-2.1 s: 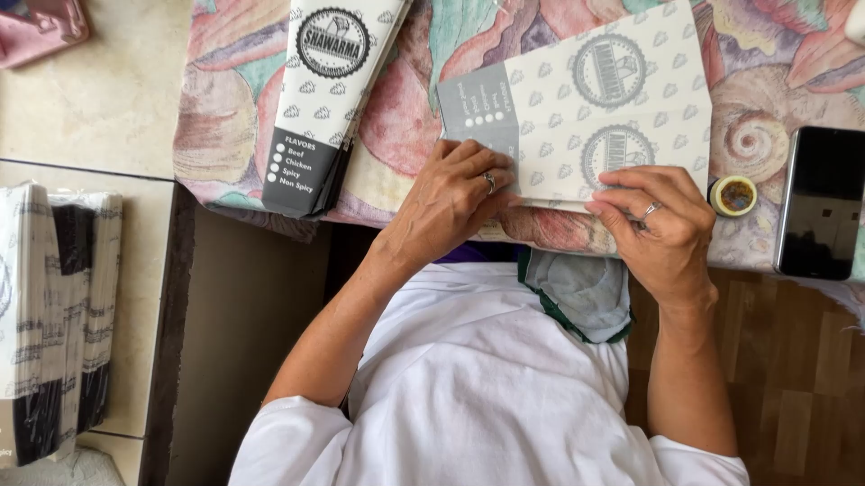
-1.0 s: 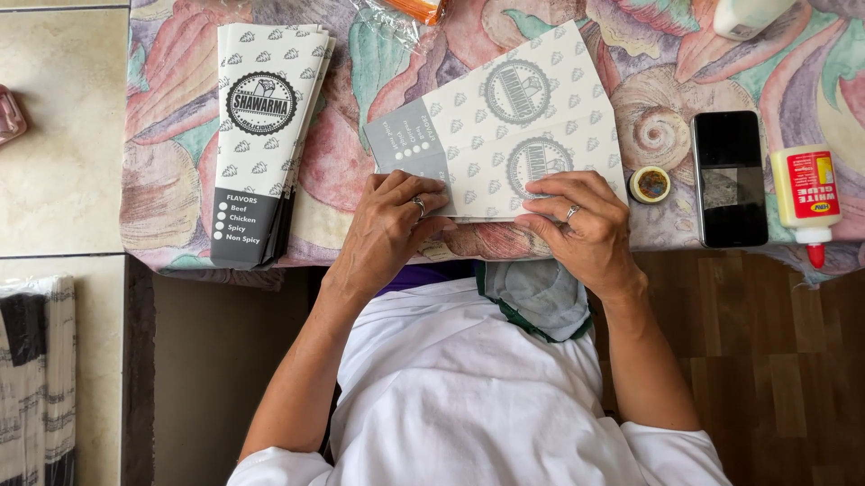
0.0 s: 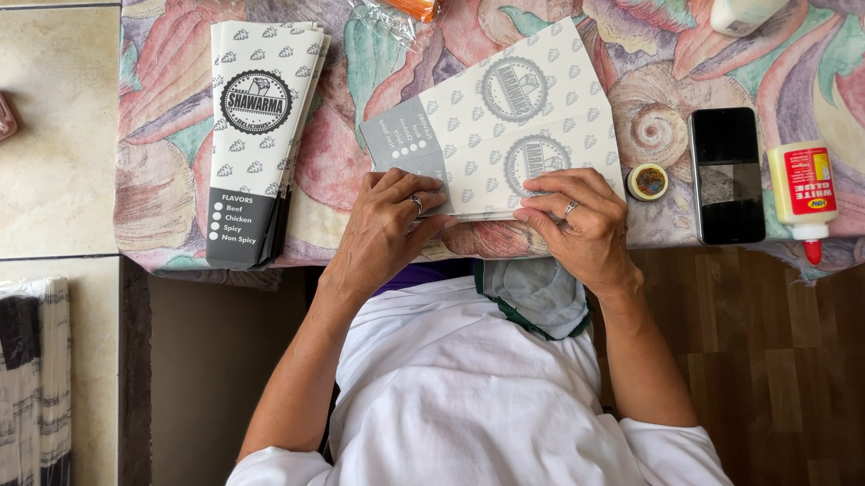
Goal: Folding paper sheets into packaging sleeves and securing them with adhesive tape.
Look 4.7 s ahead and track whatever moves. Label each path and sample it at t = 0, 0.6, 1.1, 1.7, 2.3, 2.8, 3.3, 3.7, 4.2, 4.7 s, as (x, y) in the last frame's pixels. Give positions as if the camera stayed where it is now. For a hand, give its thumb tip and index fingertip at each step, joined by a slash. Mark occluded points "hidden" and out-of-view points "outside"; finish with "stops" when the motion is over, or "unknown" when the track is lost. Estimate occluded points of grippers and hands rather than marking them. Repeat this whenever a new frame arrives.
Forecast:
left hand: (452, 216)/(445, 204) (453, 214)/(443, 203) (451, 210)/(440, 206) (448, 212)/(440, 205) (447, 197)/(435, 200) (444, 207)/(435, 203) (396, 210)/(398, 208) (396, 209)/(395, 212) stops
right hand: (516, 205)/(523, 204) (513, 201)/(522, 201) (510, 204)/(523, 202) (508, 200)/(522, 199) (501, 202)/(516, 201) (448, 209)/(459, 208) (450, 210)/(460, 208) (454, 211)/(456, 211) (450, 214)/(457, 211) (448, 206)/(460, 211)

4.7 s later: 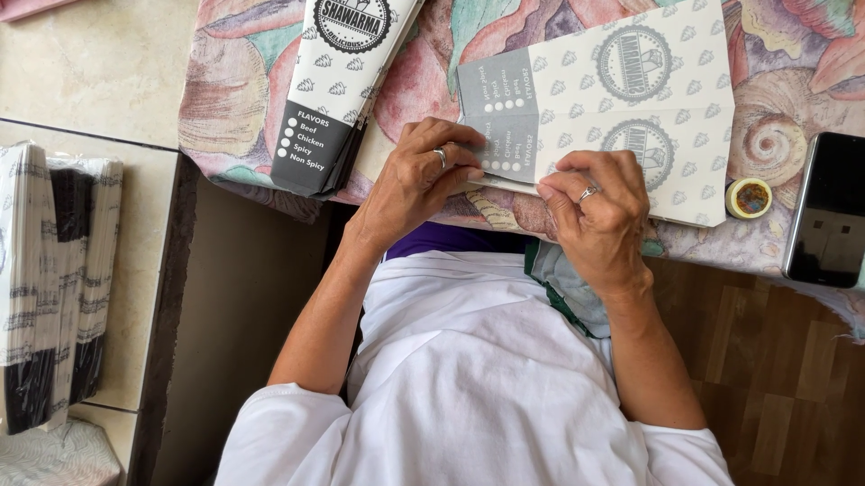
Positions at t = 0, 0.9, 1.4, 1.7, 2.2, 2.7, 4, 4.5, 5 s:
left hand: (488, 170)/(479, 169) (483, 160)/(470, 165) (480, 158)/(471, 164) (481, 157)/(467, 158) (494, 186)/(492, 203) (522, 223)/(549, 175) (520, 192)/(606, 181) (529, 232)/(609, 181) (520, 196)/(610, 178)
right hand: (540, 176)/(549, 185) (546, 175)/(550, 169) (541, 175)/(547, 170) (540, 175)/(547, 167) (546, 177)/(547, 170) (595, 180)/(606, 179) (628, 189)/(649, 183) (671, 195)/(680, 195) (666, 195)/(693, 196)

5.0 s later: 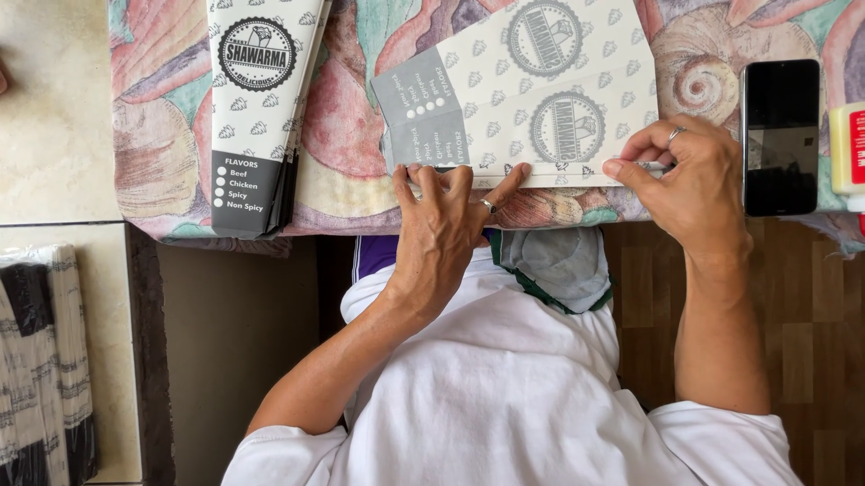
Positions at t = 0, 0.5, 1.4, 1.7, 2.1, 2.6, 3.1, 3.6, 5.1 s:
printed shawarma paper wrapper sheet: (530, 90) (529, 92) (525, 94) (525, 93) (523, 93) (520, 94) (515, 95) (519, 94) (513, 101)
small yellow tape roll: hidden hidden (652, 172) (548, 177) (590, 173) (580, 171) (618, 163) (490, 173) hidden
left hand: (458, 197)/(533, 163) (443, 198)/(530, 164) (443, 200)/(528, 163) (448, 200)/(528, 165) (453, 200)/(527, 164) (450, 202)/(526, 162) (456, 205)/(523, 163) (480, 222)/(458, 168) (375, 163)/(373, 152)
right hand: (604, 164)/(628, 160) (667, 157)/(666, 147) (634, 181)/(648, 157) (536, 185)/(537, 166) (574, 182)/(580, 172) (563, 182)/(568, 169) (599, 173)/(607, 161) (472, 185)/(470, 167) (501, 194)/(503, 174)

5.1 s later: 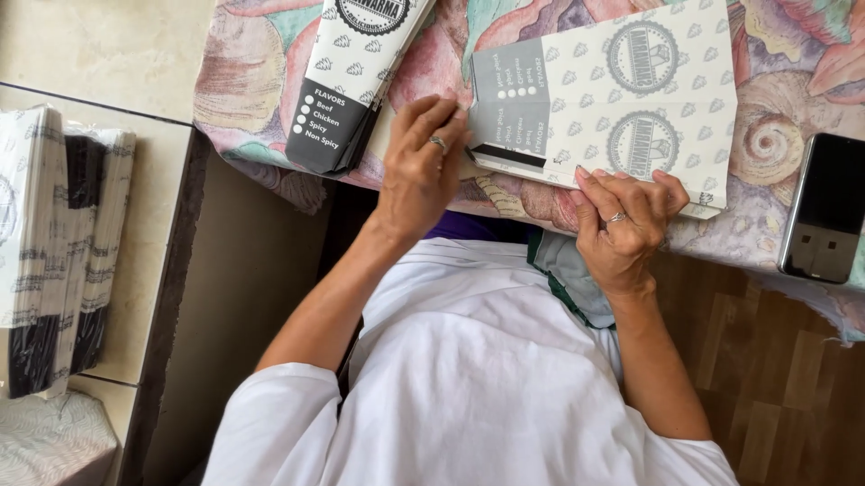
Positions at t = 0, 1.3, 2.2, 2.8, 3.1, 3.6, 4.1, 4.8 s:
printed shawarma paper wrapper sheet: (612, 103) (614, 104) (612, 102) (624, 91) (621, 92) (616, 97) (619, 127) (628, 129)
left hand: (465, 127)/(467, 116) (472, 143)/(475, 164) (537, 182)/(542, 165) (567, 187)/(554, 137) (569, 192)/(548, 138) (563, 188)/(546, 139) (563, 184)/(550, 140) (511, 120)/(514, 136)
right hand: (573, 189)/(579, 170) (578, 178)/(588, 162) (583, 159)/(584, 164) (574, 153)/(584, 154) (617, 15)/(617, 9) (641, 6)/(641, 13) (564, 142)/(573, 147) (582, 151)/(589, 155)

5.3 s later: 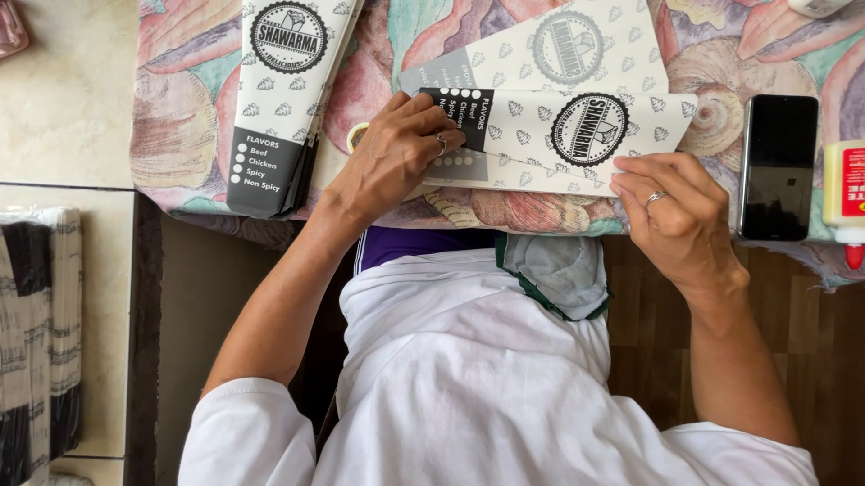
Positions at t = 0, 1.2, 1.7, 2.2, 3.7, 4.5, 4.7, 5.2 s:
printed shawarma paper wrapper sheet: (560, 131) (560, 132) (557, 133) (554, 130) (553, 133) (547, 129) (543, 126) (554, 128)
small yellow tape roll: (361, 138) (361, 138) (361, 138) (361, 138) (497, 107) (640, 91) (648, 91) (439, 100)
left hand: (448, 138)/(457, 139) (474, 148)/(494, 145) (489, 156)/(493, 167) (524, 187)/(521, 159) (492, 198)/(540, 157) (493, 199)/(548, 154) (494, 194)/(545, 155) (501, 221)/(544, 159)
right hand: (624, 170)/(619, 176) (643, 170)/(640, 182) (640, 165)/(632, 179) (640, 182)/(598, 178) (480, 120)/(476, 103) (621, 111)/(632, 93) (634, 103)/(644, 86) (429, 115)/(425, 102)

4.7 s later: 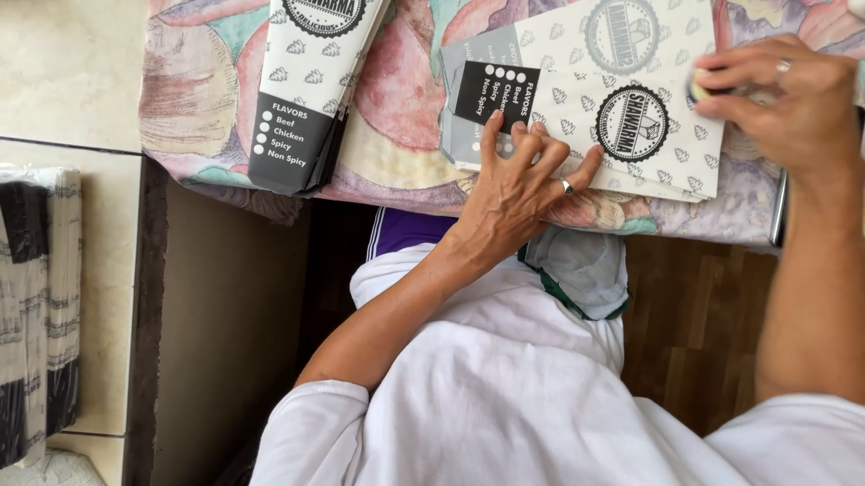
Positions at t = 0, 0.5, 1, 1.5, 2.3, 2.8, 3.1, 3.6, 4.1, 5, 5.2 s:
printed shawarma paper wrapper sheet: (597, 117) (607, 121) (594, 119) (599, 123) (582, 126) stops
small yellow tape roll: (705, 88) (485, 82) (658, 85) (522, 80) (649, 91) (463, 78) (693, 90) (677, 192) (532, 86) (747, 112) (747, 111)
left hand: (533, 186)/(600, 149) (535, 214)/(595, 154) (536, 187)/(596, 150) (542, 219)/(599, 150) (545, 217)/(582, 156) (541, 224)/(583, 157) (549, 221)/(588, 155) (548, 223)/(593, 154) (546, 206)/(598, 163) (553, 194)/(597, 160) (551, 164)/(605, 154)
right hand: (691, 100)/(706, 83) (476, 98)/(476, 83) (644, 105)/(651, 84) (514, 99)/(511, 78) (631, 110)/(642, 86) (450, 98)/(447, 73) (676, 108)/(694, 81) (654, 209)/(672, 187) (520, 104)/(520, 80) (730, 123)/(739, 99) (730, 126)/(743, 100)

